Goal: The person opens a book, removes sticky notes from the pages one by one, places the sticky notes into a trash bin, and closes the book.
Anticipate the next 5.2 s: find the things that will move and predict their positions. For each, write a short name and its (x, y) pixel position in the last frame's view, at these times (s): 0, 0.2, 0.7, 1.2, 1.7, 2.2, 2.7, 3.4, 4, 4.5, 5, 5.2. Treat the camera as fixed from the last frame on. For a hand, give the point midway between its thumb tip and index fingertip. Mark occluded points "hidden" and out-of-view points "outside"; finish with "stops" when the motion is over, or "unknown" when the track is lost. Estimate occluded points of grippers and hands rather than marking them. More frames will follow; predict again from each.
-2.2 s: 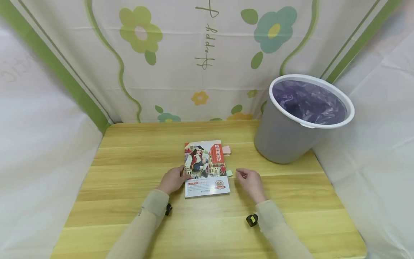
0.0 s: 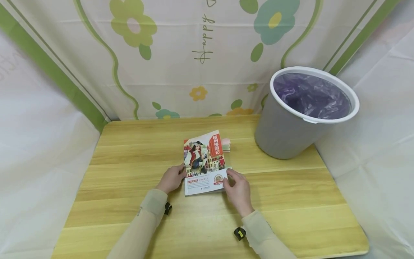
illustrated paperback book: (205, 165) (205, 165) (205, 164) (204, 164) (200, 165) (188, 164) (187, 166) (186, 167) (185, 168) stops
left hand: (185, 169) (185, 169) (185, 169) (182, 168) (150, 159) (143, 155) (150, 149) (176, 152) (178, 156) (180, 156) (188, 159) (189, 160)
right hand: (225, 176) (224, 176) (223, 176) (206, 176) (185, 179) (173, 189) (175, 191) (175, 192) (182, 190) (213, 171) (213, 167) (208, 167)

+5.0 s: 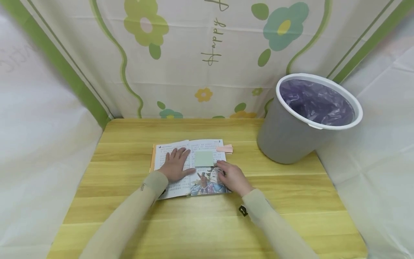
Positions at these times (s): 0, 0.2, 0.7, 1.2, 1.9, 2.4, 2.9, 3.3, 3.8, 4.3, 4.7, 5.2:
right hand: (216, 169) (211, 168) (201, 164) (200, 167) (201, 167) (202, 167) (202, 165) (202, 163) (203, 162) stops

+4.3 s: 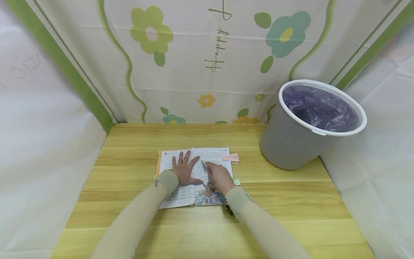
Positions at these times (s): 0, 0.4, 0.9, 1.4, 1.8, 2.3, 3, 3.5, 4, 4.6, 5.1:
pale green square sticky note: (204, 164) (205, 163) (206, 163) (208, 162) (209, 160) (212, 158) (215, 156) (221, 153) (229, 149) (251, 133) (284, 114)
right hand: (206, 166) (206, 166) (208, 164) (209, 163) (211, 162) (214, 159) (219, 157) (223, 153) (231, 149) (256, 135) (294, 115)

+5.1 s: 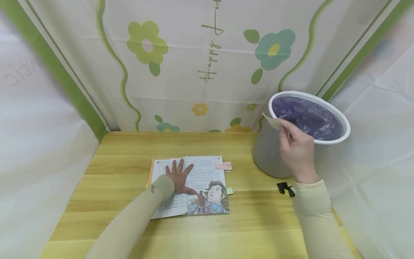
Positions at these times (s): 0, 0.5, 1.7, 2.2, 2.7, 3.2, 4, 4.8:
pale green square sticky note: (272, 122) (306, 107) (297, 120) hidden hidden hidden hidden hidden
right hand: (281, 123) (317, 109) (306, 121) (308, 121) (313, 109) (285, 133) (248, 167) (233, 177)

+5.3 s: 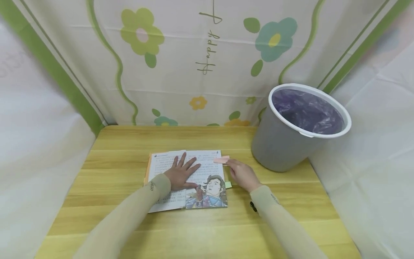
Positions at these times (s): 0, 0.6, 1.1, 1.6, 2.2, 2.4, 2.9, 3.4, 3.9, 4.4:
pink sticky note strip: (221, 160) (219, 160) (218, 160) (217, 160) (217, 160) (216, 160) (218, 159) (219, 159) (225, 153) (233, 142)
right hand: (228, 167) (222, 164) (221, 164) (220, 164) (217, 164) (219, 163) (222, 163) (225, 162) (230, 154) (237, 144)

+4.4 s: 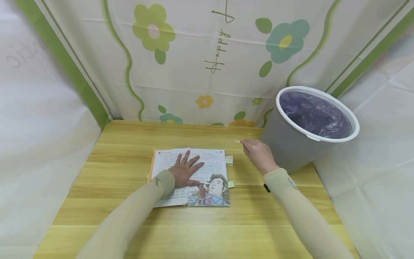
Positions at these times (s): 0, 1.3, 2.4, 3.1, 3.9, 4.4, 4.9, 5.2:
pink sticky note strip: (239, 142) (297, 100) (310, 111) (308, 119) (305, 128) stops
right hand: (243, 144) (312, 104) (322, 115) (317, 118) (323, 120) (253, 173) (228, 194) (228, 194)

